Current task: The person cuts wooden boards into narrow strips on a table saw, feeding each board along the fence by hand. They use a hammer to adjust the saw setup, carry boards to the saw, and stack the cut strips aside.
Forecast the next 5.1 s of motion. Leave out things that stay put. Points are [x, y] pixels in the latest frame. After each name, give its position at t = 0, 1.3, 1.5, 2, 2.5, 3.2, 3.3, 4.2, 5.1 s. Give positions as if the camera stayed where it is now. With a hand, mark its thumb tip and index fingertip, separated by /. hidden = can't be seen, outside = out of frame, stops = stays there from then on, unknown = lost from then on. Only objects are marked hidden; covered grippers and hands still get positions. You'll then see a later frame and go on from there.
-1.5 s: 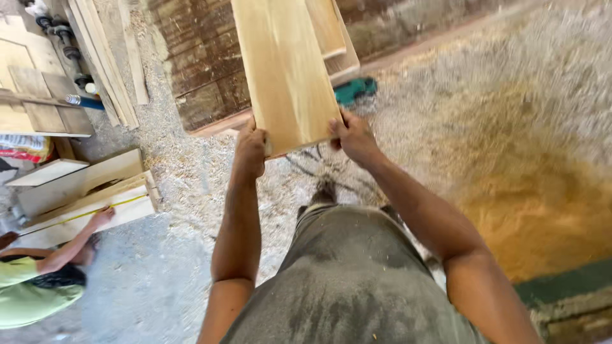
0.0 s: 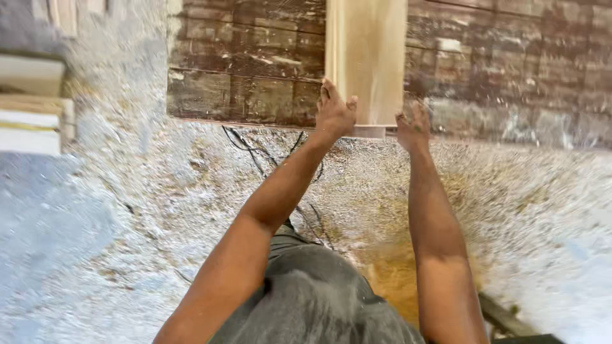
light wooden board: [371, 48] [414, 36] [399, 39] [363, 82] [408, 210] hidden hidden hidden hidden
left hand: [359, 98]/[328, 77] [360, 151]/[357, 123] [350, 148]/[352, 118] [350, 145]/[339, 113] [325, 331]/[328, 318] outside outside unknown
right hand: [397, 105]/[404, 100] [416, 121]/[412, 129] [410, 116]/[405, 124] [376, 114]/[387, 115] outside outside outside outside outside

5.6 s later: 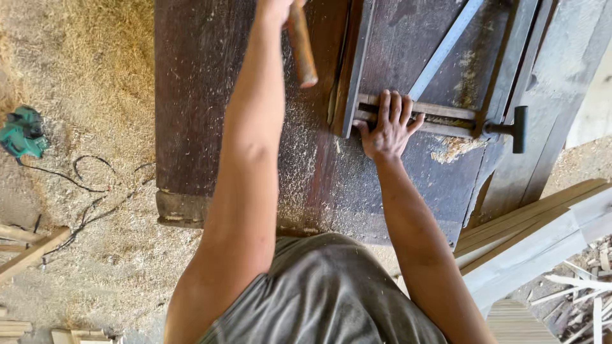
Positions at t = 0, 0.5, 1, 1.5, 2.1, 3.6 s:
claw hammer with wooden handle: [298, 33] [317, 33] [423, 88] [423, 116] stops
pale wooden board: [540, 244] [540, 244] [491, 297] [449, 307] [371, 343] [326, 155]
left hand: outside outside [462, 58]/[453, 47] [404, 273]/[411, 256] [390, 302]/[393, 321] [331, 129]/[335, 99]
right hand: [354, 121]/[388, 87] [352, 118]/[385, 84] [458, 303]/[484, 338] [402, 335]/[401, 329] outside [287, 297]/[310, 269]

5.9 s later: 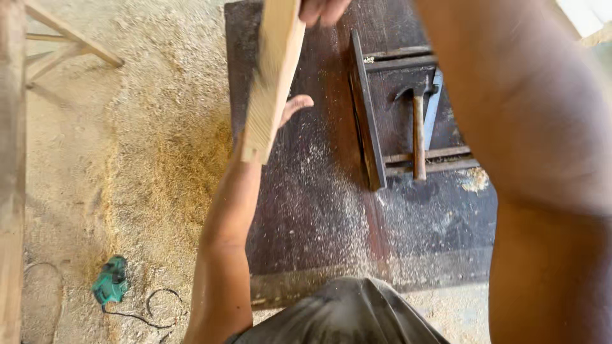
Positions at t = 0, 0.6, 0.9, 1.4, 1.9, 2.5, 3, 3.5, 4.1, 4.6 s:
pale wooden board: [275, 67] [320, 203] [373, 275] [373, 256] [364, 230] [361, 133] [362, 153] [355, 120] [308, 58] [237, 226]
left hand: [312, 98]/[287, 53] [317, 168]/[310, 159] [382, 262]/[368, 218] [376, 246]/[359, 207] [369, 207]/[361, 181] [355, 94]/[368, 103] [380, 197]/[371, 164] [360, 107]/[359, 114] [272, 114]/[288, 121] outside
right hand: [292, 25]/outside [388, 340]/[389, 298] outside outside outside/[395, 333] [371, 235]/[383, 201] [368, 222]/[377, 182] [347, 126]/[345, 117] [298, 96]/[298, 85] [274, 221]/[264, 234]

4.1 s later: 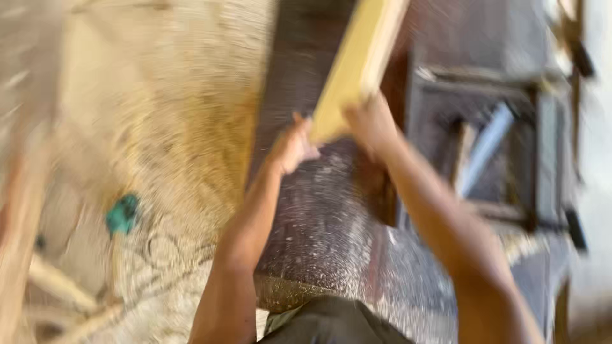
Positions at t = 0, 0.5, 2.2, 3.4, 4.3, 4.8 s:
pale wooden board: [363, 57] [238, 217] outside hidden hidden hidden
left hand: [305, 109]/[323, 118] [195, 343]/[189, 327] outside [161, 312]/[165, 293] outside outside
right hand: [338, 101]/[343, 87] [279, 219]/[266, 225] outside outside outside outside

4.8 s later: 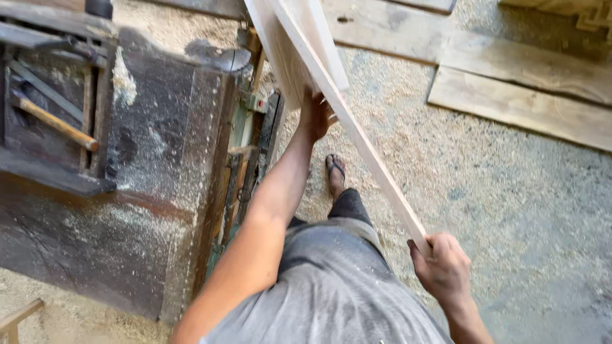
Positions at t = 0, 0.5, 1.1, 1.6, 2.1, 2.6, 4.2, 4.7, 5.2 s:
wooden board with dark crack: [339, 110] [273, 220] [164, 234] [129, 226] [78, 210] outside outside outside [169, 247]
left hand: [304, 74]/[337, 77] [251, 177]/[277, 171] [162, 228]/[162, 198] [129, 216]/[125, 196] [72, 201]/[79, 182] [34, 195]/[44, 174] outside outside [187, 204]/[177, 194]
right hand: [409, 242]/[423, 244] [414, 282]/[406, 259] [339, 261]/[317, 240] [292, 270]/[274, 241] [233, 251]/[217, 225] [149, 219]/[140, 192] unknown

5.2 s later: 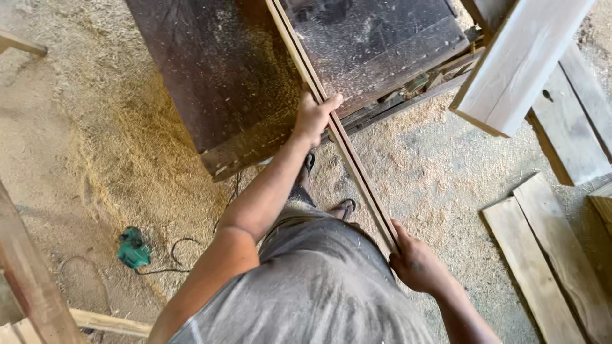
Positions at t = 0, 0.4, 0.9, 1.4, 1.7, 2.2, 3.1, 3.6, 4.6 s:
wooden board with dark crack: [327, 115] [320, 101] [315, 92] [303, 68] [287, 35] outside outside outside [156, 218]
left hand: [340, 102]/[325, 88] [316, 77]/[293, 52] [310, 59]/[282, 37] [292, 33]/[277, 14] outside outside outside outside [221, 300]/[238, 292]
right hand: [390, 255]/[393, 216] [381, 227]/[379, 190] [371, 208]/[374, 173] [354, 174]/[356, 143] [336, 136]/[338, 105] [304, 75]/[309, 46] [268, 3]/outside outside [155, 235]/[157, 236]

